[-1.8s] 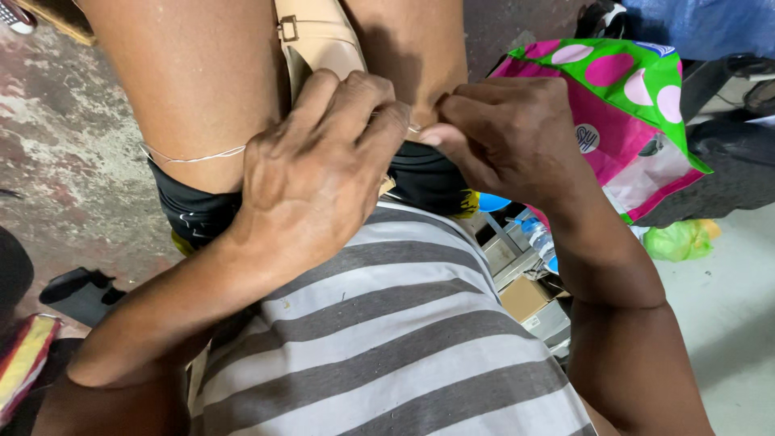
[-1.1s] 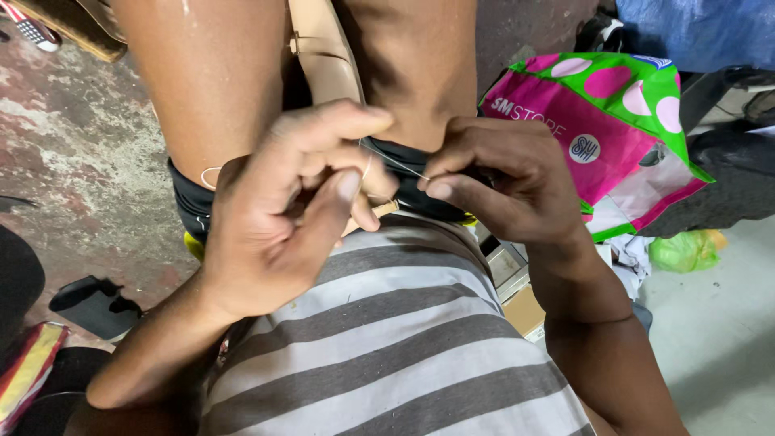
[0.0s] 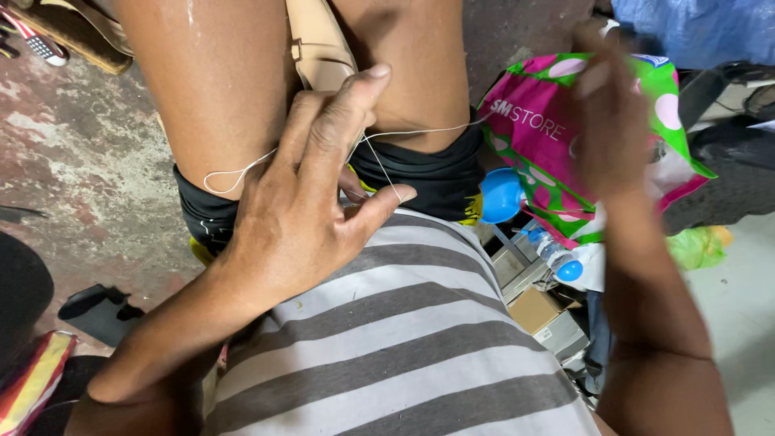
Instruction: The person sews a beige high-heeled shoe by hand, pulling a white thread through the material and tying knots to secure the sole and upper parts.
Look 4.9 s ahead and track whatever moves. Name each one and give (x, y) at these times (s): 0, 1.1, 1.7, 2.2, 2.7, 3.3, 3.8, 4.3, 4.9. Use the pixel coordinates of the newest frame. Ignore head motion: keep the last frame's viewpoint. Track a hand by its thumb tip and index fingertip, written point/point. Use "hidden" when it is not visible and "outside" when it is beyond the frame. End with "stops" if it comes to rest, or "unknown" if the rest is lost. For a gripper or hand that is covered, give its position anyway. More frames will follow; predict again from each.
beige high-heeled shoe: (327, 75) (345, 128) (355, 131) (345, 131) (354, 131) (318, 115) (307, 136) (307, 113) (338, 126)
white thread: (387, 134) (247, 146) (309, 137) (413, 140) (393, 161) (425, 83) (425, 102) (434, 100) (311, 123)
small stitching awl: hidden (410, 149) (440, 179) (451, 142) (463, 101) (495, 64) (353, 143) (359, 141) (381, 138)
left hand: (409, 196)/(377, 63) (135, 117)/(119, 183) (325, 153)/(287, 177) (318, 159)/(310, 142) (335, 171)/(302, 179) (299, 142)/(302, 128) (283, 159)/(306, 115) (303, 160)/(310, 115) (338, 159)/(335, 114)
right hand: (540, 107)/(541, 68) (348, 184)/(384, 103) (393, 220)/(402, 117) (464, 123)/(456, 137) (430, 111)/(435, 148) (494, 66)/(470, 64) (385, 160)/(361, 136) (392, 156)/(362, 123) (417, 140)/(387, 121)

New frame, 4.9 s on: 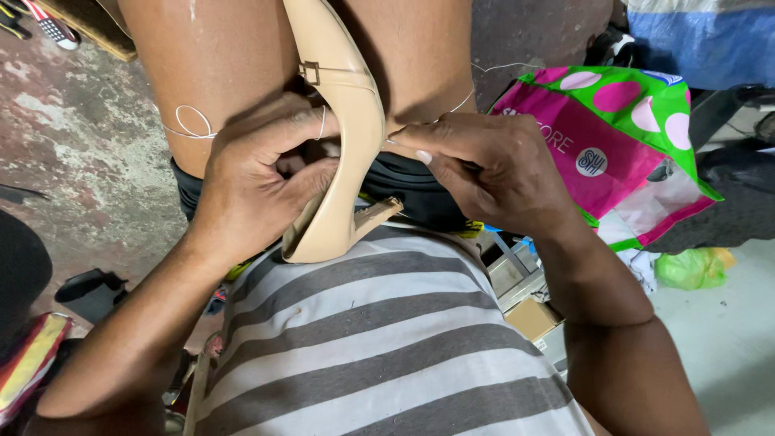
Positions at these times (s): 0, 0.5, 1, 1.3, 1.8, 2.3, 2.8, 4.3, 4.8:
beige high-heeled shoe: (351, 133) (349, 138) (351, 131) (352, 129) (353, 129) (338, 113) (347, 151) (361, 66) (361, 66)
white thread: (323, 124) (323, 135) (331, 124) (268, 156) (349, 156) (410, 132) (452, 115) (419, 141) (419, 150)
small stitching awl: (395, 143) (400, 149) (404, 155) (409, 152) (417, 146) hidden hidden (444, 154) (475, 154)
left hand: (348, 162)/(349, 116) (342, 170)/(350, 137) (351, 168)/(357, 136) (135, 150)/(157, 164) (338, 171)/(324, 143) (303, 129)/(320, 122) (322, 153)/(335, 139) (407, 191)/(401, 142) (377, 149)/(378, 134)
right hand: (432, 147)/(402, 127) (405, 156)/(395, 138) (417, 156)/(407, 151) (421, 152)/(412, 140) (434, 149)/(415, 127) (415, 155)/(387, 142) (414, 169)/(386, 147) (447, 154)/(486, 169) (405, 181)/(433, 102)

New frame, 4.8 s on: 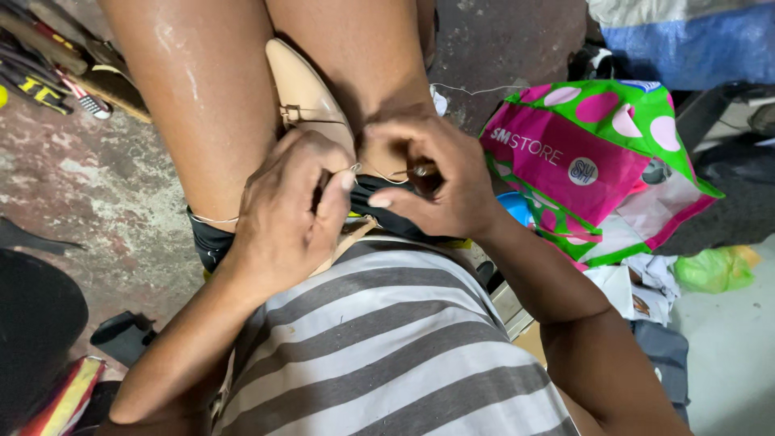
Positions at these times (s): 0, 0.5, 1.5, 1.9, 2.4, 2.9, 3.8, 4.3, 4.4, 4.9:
beige high-heeled shoe: (317, 121) (317, 121) (317, 121) (317, 121) (319, 148) (308, 149) (313, 154) (328, 146) stops
white thread: (375, 173) (333, 194) (360, 178) (370, 191) (379, 172) (350, 165) (255, 178) (308, 173) (308, 176) (312, 165)
small stitching awl: (423, 170) (381, 194) (386, 193) (388, 193) (395, 181) (397, 177) (384, 167) (401, 187) (413, 190) (371, 172)
left hand: (340, 177)/(338, 166) (308, 201)/(311, 143) (374, 220)/(339, 115) (374, 212)/(349, 135) (314, 181)/(288, 202) (287, 188)/(298, 157) (162, 176)/(145, 199) (330, 174)/(286, 187) (332, 176)/(284, 193) (304, 172)/(274, 210)
right hand: (369, 201)/(379, 133) (396, 200)/(399, 199) (601, 92)/(603, 74) (382, 207)/(373, 148) (359, 221)/(374, 141) (359, 201)/(385, 133) (332, 194)/(357, 114) (364, 222)/(399, 105) (378, 224)/(409, 107) (366, 182)/(379, 145)

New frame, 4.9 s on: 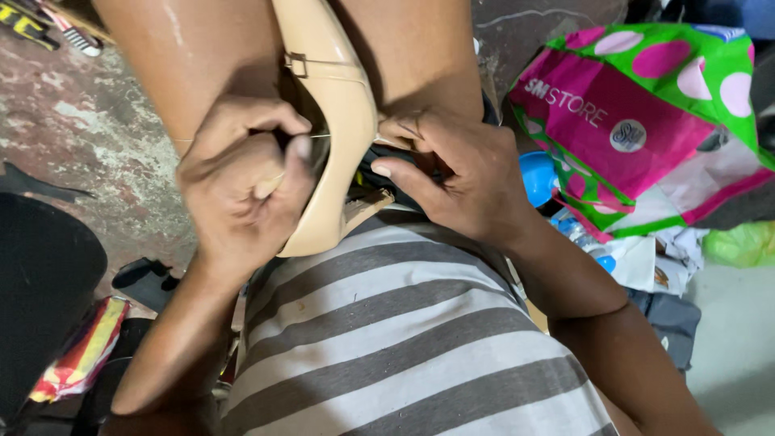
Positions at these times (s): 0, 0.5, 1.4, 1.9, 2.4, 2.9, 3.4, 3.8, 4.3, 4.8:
beige high-heeled shoe: (339, 125) (345, 126) (344, 112) (323, 153) (327, 146) (325, 117) (349, 143) (356, 150) stops
white thread: (321, 136) (399, 137) (214, 140) (413, 117) (428, 110) (446, 93) (435, 114) (450, 121) (453, 127) (450, 129)
small stitching awl: (390, 148) (482, 136) (454, 116) (526, 67) (341, 172) (356, 160) (396, 156) (394, 170) hidden hidden
left hand: (311, 142)/(275, 185) (341, 153)/(327, 134) (364, 174)/(336, 148) (270, 166)/(283, 145) (280, 182)/(298, 151) (304, 173)/(309, 143) (348, 168)/(342, 137) (354, 185)/(361, 155) (354, 187)/(370, 158) (357, 181)/(370, 155)
right hand: (384, 159)/(403, 116) (520, 80)/(492, 113) (471, 77)/(447, 112) (534, 98)/(524, 50) (401, 188)/(347, 165) (417, 179)/(363, 145) (438, 167)/(397, 145) (430, 173)/(394, 160) (422, 182)/(402, 165) (419, 176)/(397, 153)

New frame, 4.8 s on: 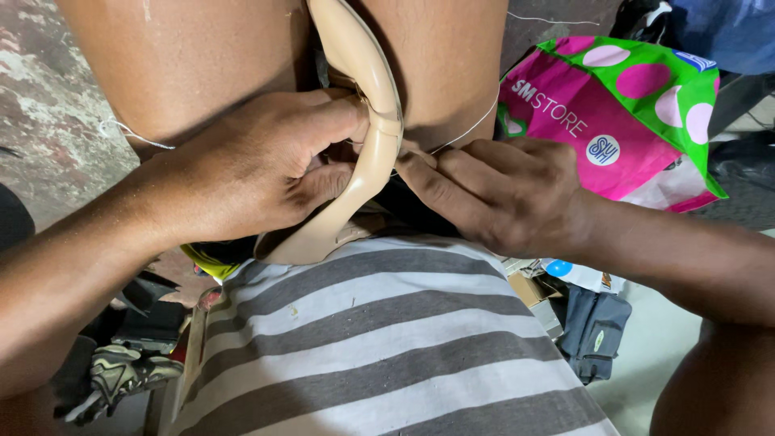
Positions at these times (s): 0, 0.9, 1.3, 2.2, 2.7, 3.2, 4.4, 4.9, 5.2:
beige high-heeled shoe: (369, 139) (374, 140) (372, 143) (347, 130) (360, 125) (348, 131) (347, 139) (367, 133) (373, 52)
white thread: (467, 128) (487, 121) (139, 137) (239, 146) (325, 157) hidden (181, 152) (428, 127) (420, 125)
small stitching awl: hidden hidden (398, 169) (429, 149) (421, 145) hidden hidden (493, 117) (458, 122)
left hand: (358, 174)/(376, 147) (359, 172)/(380, 139) (361, 176)/(382, 143) (57, 142)/(74, 146) (303, 156)/(290, 162) (302, 122)/(323, 125) (341, 136)/(351, 134) (327, 151)/(331, 125) (415, 187)/(401, 136)
right hand: (424, 175)/(404, 148) (424, 179)/(407, 152) (407, 184)/(399, 175) (454, 162)/(426, 151) (444, 161)/(415, 142) (431, 165)/(391, 135) (387, 148)/(420, 130) (457, 117)/(491, 124) (446, 138)/(476, 141)

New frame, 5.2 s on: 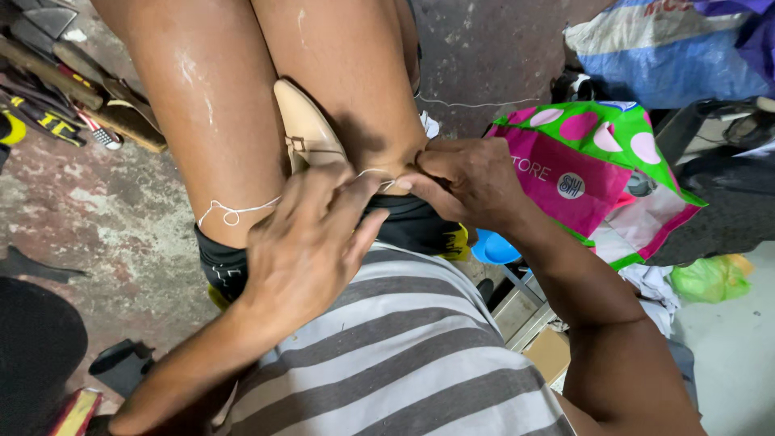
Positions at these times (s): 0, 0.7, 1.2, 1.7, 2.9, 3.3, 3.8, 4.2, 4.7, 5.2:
beige high-heeled shoe: (312, 148) (312, 148) (312, 148) (312, 148) (321, 192) (319, 191) (326, 181) (328, 174) (330, 164) (322, 154)
white thread: (378, 177) (360, 208) (386, 165) (366, 199) (262, 204) (367, 183) (377, 203) (367, 188) (370, 180) (421, 121)
small stitching awl: (409, 170) (391, 213) hidden hidden (380, 191) (375, 191) (408, 208) (374, 189) (429, 163) hidden
left hand: (380, 219)/(360, 186) (327, 217)/(340, 159) (371, 235)/(357, 136) (368, 233)/(358, 131) (191, 202)/(171, 257) (309, 205)/(297, 174) (319, 199)/(282, 219) (293, 201)/(265, 237) (325, 191)/(299, 205) (325, 195)/(289, 224)
right hand: (402, 183)/(427, 180) (404, 223)/(407, 220) (452, 134)/(462, 131) (657, 60)/(641, 58) (329, 216)/(348, 151) (332, 218)/(349, 148) (382, 237)/(383, 138) (381, 198)/(390, 181) (427, 125)/(423, 156) (366, 156)/(381, 171)

